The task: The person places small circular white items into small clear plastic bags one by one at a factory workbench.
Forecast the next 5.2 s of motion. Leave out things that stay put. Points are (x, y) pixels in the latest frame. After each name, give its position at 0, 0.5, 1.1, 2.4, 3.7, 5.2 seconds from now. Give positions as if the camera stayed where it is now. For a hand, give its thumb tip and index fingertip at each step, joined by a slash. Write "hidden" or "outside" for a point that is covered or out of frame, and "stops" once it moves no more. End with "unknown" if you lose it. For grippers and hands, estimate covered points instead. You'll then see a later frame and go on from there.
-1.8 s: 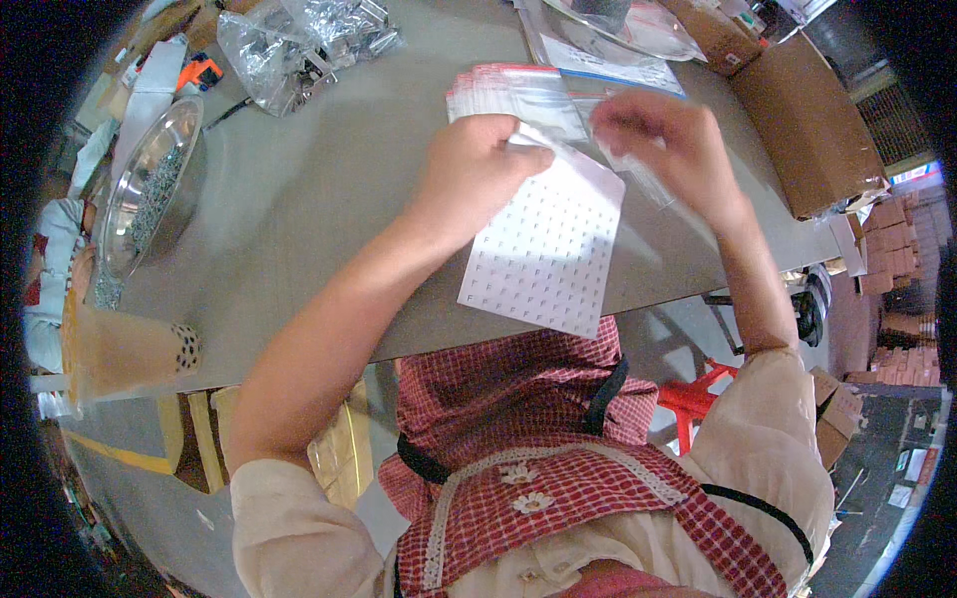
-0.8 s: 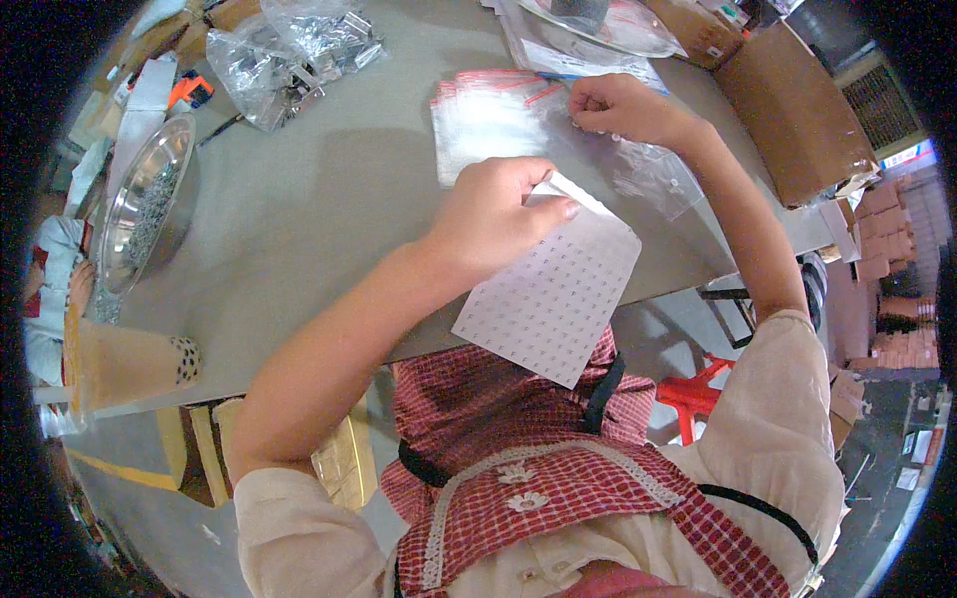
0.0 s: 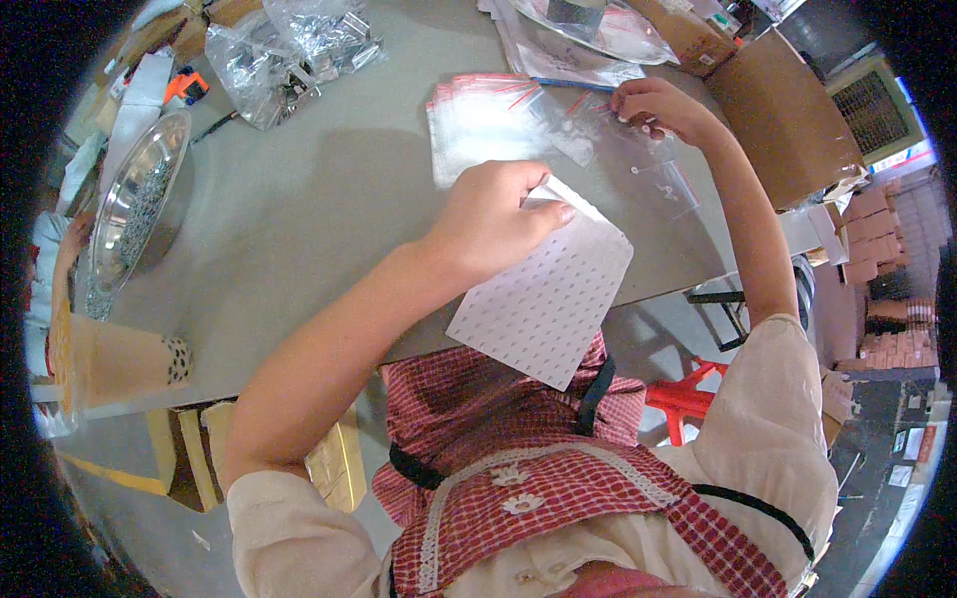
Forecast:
white sticker sheet: (543, 287) (553, 283) (553, 278) (539, 262) (543, 280) (536, 299)
left hand: (563, 212)/(547, 204) (562, 202)/(551, 209) (552, 194)/(541, 211) (535, 177)/(521, 183) (541, 184)/(530, 184) (541, 192)/(532, 192)
right hand: (622, 115)/(618, 114) (612, 119)/(616, 102) (567, 122)/(537, 100) (574, 123)/(571, 114) (615, 132)/(641, 120) (582, 194)/(585, 181)

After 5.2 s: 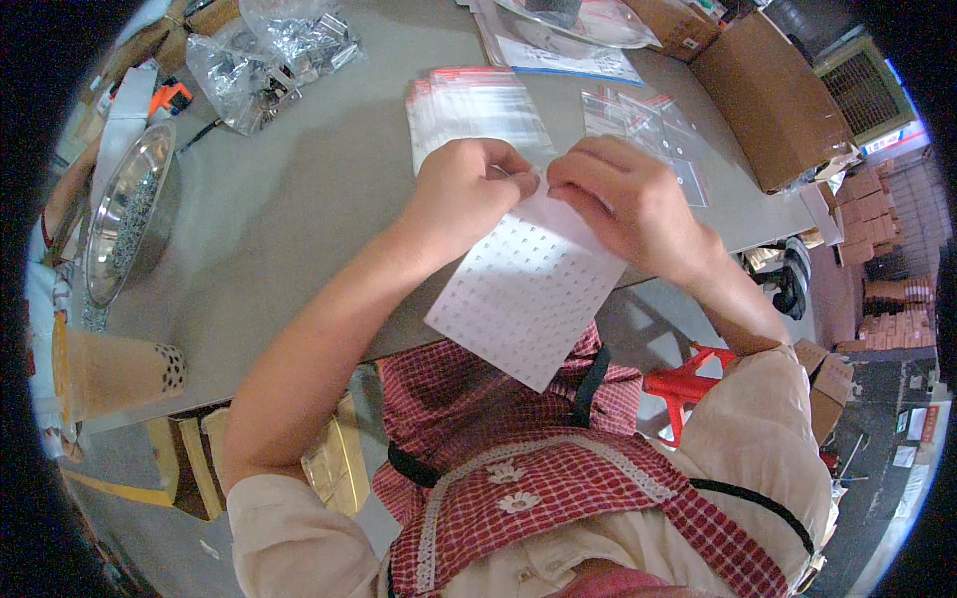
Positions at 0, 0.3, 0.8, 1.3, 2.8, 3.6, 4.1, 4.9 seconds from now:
white sticker sheet: (526, 287) (532, 276) (537, 283) (535, 278) (533, 283) (536, 250) (541, 238) (539, 260)
left hand: (527, 179)/(519, 180) (532, 180)/(520, 184) (538, 185)/(525, 188) (531, 179)/(523, 178) (527, 183)/(524, 185) (517, 154)/(510, 151) (509, 152)/(503, 151) (525, 174)/(511, 173)
right hand: (569, 179)/(571, 166) (607, 121)/(616, 117) (521, 97)/(520, 87) (607, 115)/(628, 104) (577, 164)/(574, 150) (611, 104)/(615, 90) (607, 184)/(610, 171) (534, 106)/(549, 107)

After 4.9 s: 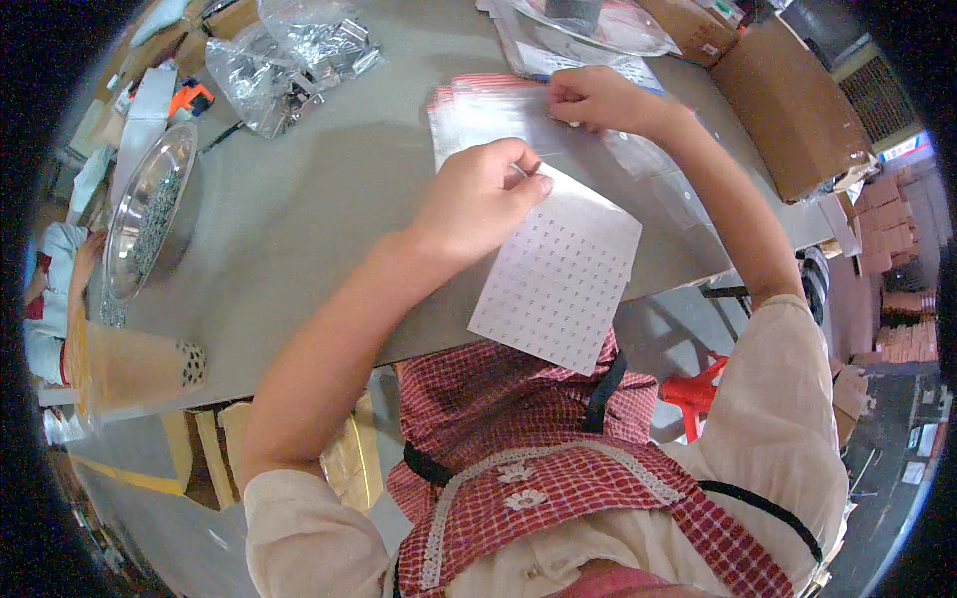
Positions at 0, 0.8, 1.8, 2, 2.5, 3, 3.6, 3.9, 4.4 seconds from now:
white sticker sheet: (558, 269) (562, 269) (570, 222) (551, 183) (497, 112) (464, 151) (513, 42) (494, 50) outside
grey cylindrical weight: (574, 13) (574, 13) (574, 13) (574, 13) (574, 13) (574, 13) (571, 5) (563, 9) outside
bunch of small clear zip bags: (652, 167) (652, 167) (683, 146) (702, 178) (673, 139) (682, 123) (702, 87) (702, 10) (603, 3)
left hand: (545, 184)/(531, 182) (545, 186)/(532, 184) (527, 136)/(522, 139) (488, 100)/(488, 102) (403, 61)/(403, 64) (442, 57)/(459, 58) (563, 14)/outside (561, 18)/outside outside
right hand: (554, 114)/(569, 115) (585, 115)/(589, 100) (665, 136)/(661, 108) (677, 194)/(662, 117) (628, 174)/(633, 96) (622, 140)/(627, 96) (656, 102)/(659, 75) (668, 1)/outside (575, 10)/outside

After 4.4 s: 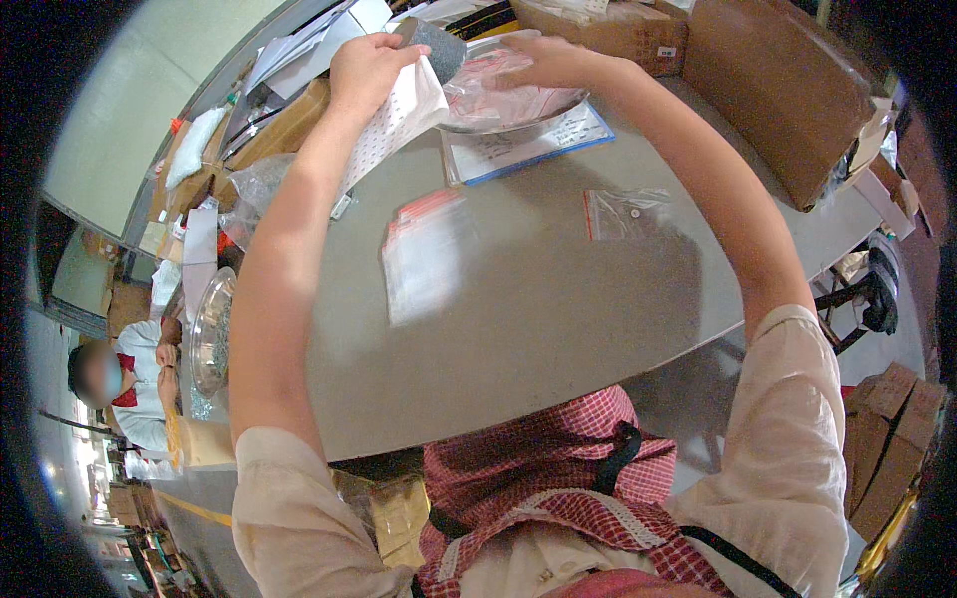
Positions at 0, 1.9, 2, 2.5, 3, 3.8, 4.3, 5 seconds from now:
white sticker sheet: (396, 123) (420, 321) (408, 333) (421, 348) (413, 362) (420, 364) (419, 374) (420, 373)
grey cylindrical weight: (432, 49) (468, 97) stops
bunch of small clear zip bags: (496, 78) (511, 90) (511, 90) (511, 90) (511, 90) hidden hidden hidden
left hand: (420, 56)/(399, 52) (377, 252)/(391, 257) (375, 276)/(374, 268) (367, 291)/(382, 274) (376, 304)/(380, 297) (387, 298)/(389, 297) (390, 302)/(390, 304) (389, 308)/(392, 303)
right hand: (488, 91)/(500, 51) (450, 268)/(440, 251) (429, 268)/(422, 247) (409, 277)/(416, 269) (427, 285)/(430, 273) (450, 238)/(452, 227) (528, 226)/(561, 207) (549, 230)/(548, 219)

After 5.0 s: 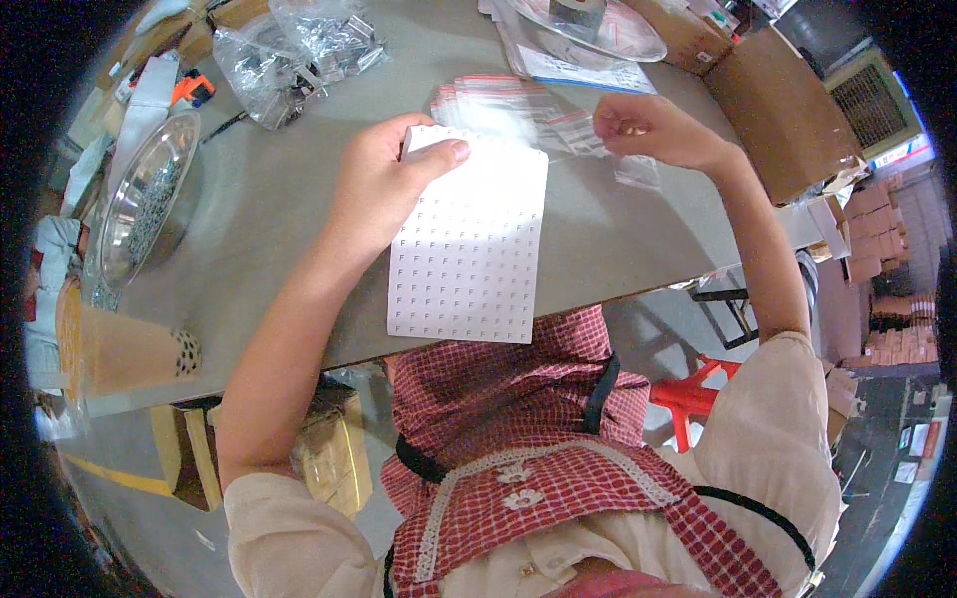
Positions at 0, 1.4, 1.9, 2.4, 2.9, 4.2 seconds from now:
white sticker sheet: (468, 238) (487, 245) (473, 252) (458, 271) (462, 262) (477, 258)
left hand: (465, 148)/(455, 150) (470, 158)/(468, 158) (472, 161)/(470, 158) (470, 168)/(469, 166) (464, 168)/(459, 170) (470, 164)/(468, 168)
right hand: (613, 144)/(612, 135) (592, 110)/(595, 87) (517, 161)/(512, 142) (512, 178)/(504, 164) (528, 116)/(534, 122) (586, 124)/(595, 107)

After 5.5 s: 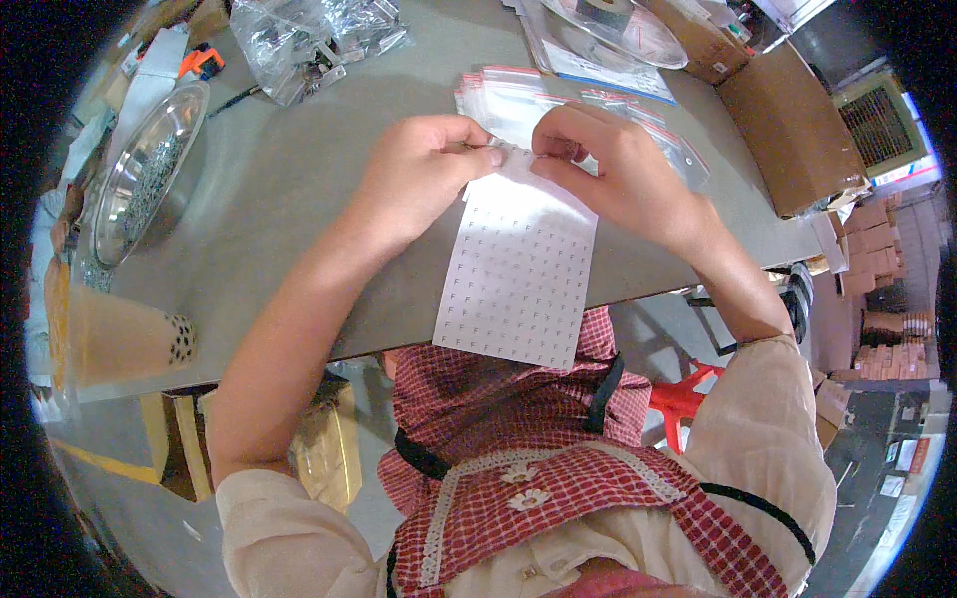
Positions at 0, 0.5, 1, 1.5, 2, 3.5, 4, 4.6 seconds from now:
white sticker sheet: (519, 260) (521, 258) (522, 252) (521, 243) (524, 233) (533, 262) (529, 277) (534, 286)
bunch of small clear zip bags: (658, 135) (658, 135) (653, 141) (660, 125) (649, 14) hidden hidden hidden
left hand: (500, 154)/(494, 164) (497, 154)/(487, 165) (497, 149)/(493, 162) (489, 146)/(487, 155) (482, 140)/(475, 144) (341, 258)/(355, 248) (102, 426)/(81, 399) (92, 348)/(82, 282)
right hand: (543, 169)/(549, 150) (575, 125)/(578, 110) (684, 155)/(693, 126) (653, 136)/(658, 119) (642, 15)/(648, 12) (560, 201)/(517, 173) (553, 214)/(510, 193) (554, 221)/(530, 207)

